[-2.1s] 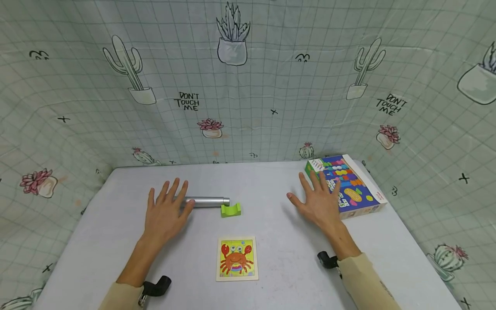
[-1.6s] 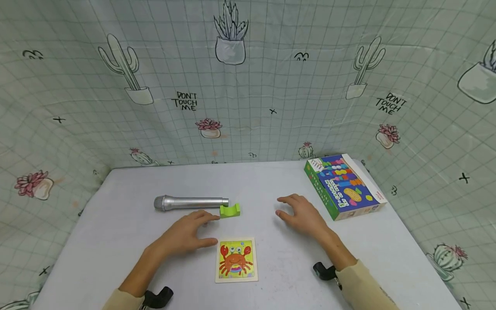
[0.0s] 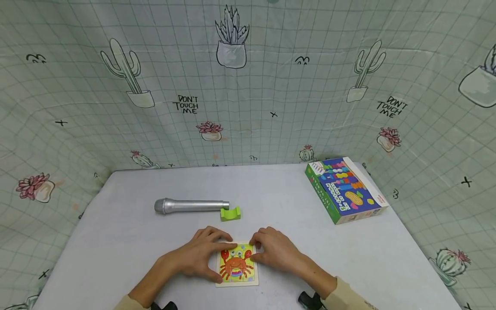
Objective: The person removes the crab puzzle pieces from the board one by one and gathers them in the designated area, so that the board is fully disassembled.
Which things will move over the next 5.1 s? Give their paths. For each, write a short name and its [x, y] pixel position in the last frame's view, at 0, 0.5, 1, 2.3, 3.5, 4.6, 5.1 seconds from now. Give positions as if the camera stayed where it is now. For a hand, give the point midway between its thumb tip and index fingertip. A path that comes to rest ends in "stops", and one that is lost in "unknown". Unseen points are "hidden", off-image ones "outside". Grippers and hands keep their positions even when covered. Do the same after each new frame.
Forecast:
puzzle piece with red crab claw: [247, 252] [248, 253] [248, 253] [248, 253] [295, 223] stops
right hand: [252, 251] [252, 249] [252, 249] [253, 248] [298, 218] [294, 218] [252, 246]

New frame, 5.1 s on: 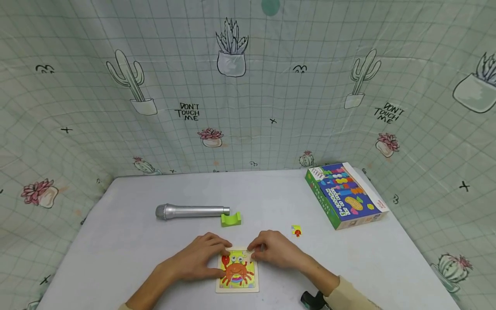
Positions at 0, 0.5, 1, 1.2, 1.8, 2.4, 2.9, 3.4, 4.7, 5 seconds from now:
right hand: [252, 251] [246, 256] [246, 255] [246, 255] [246, 254] [245, 255] [245, 253] [245, 253] [243, 257] [244, 253]

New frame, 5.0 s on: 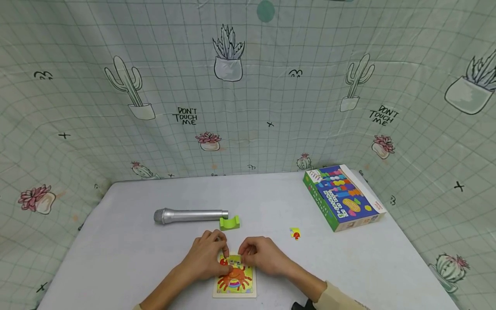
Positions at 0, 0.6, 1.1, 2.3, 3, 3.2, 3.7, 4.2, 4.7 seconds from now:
yellow puzzle piece with crab eyes: [235, 260] [262, 242] [278, 233] stops
right hand: [243, 256] [269, 237] [285, 228] [284, 232] [267, 238] [257, 245] [235, 262] stops

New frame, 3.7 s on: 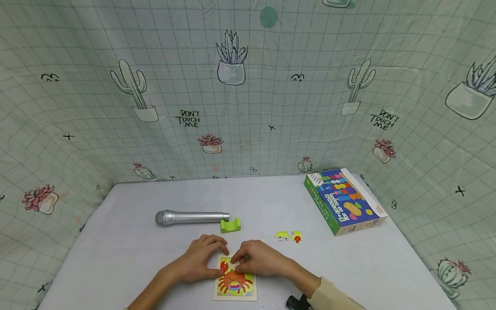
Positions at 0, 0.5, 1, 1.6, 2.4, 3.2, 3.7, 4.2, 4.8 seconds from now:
puzzle piece with red crab claw: [224, 265] [224, 265] [225, 265] [225, 265] [227, 259] [263, 235] [268, 237] stops
right hand: [236, 265] [234, 266] [234, 265] [234, 258] [234, 252] [267, 228] [271, 230] stops

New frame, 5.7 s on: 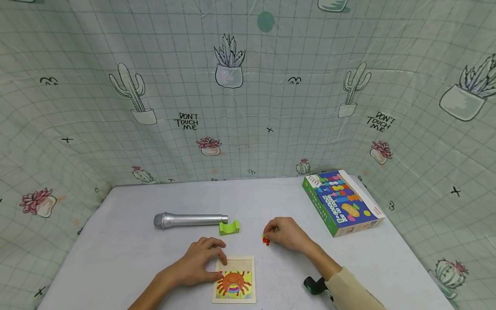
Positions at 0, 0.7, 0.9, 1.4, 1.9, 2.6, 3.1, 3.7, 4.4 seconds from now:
puzzle piece with crab legs: [246, 280] [246, 280] [246, 280] [246, 280] [247, 278] [247, 278] [247, 278] [247, 278] [252, 272]
left hand: [227, 268] [231, 282] [232, 280] [234, 278] [235, 283] [233, 286] [240, 278] stops
right hand: [266, 234] [250, 275] [250, 274] [251, 273] [252, 279] [252, 272] [251, 272] [251, 272] [258, 264]

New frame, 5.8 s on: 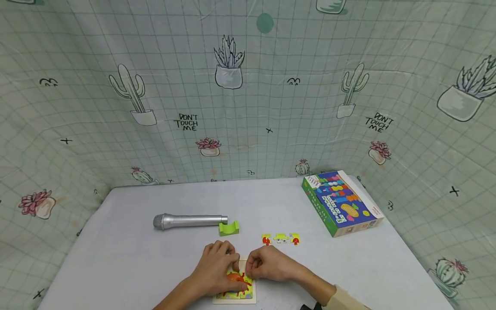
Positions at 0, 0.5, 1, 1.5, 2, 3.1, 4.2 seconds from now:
puzzle piece with crab legs: [246, 279] [252, 271] [289, 256] [295, 251] stops
left hand: [244, 278] [244, 279] [244, 278] [243, 277] [243, 278] [236, 281] [231, 279]
right hand: [251, 272] [258, 264] [293, 250] [299, 246] [298, 250] [300, 248] [243, 272]

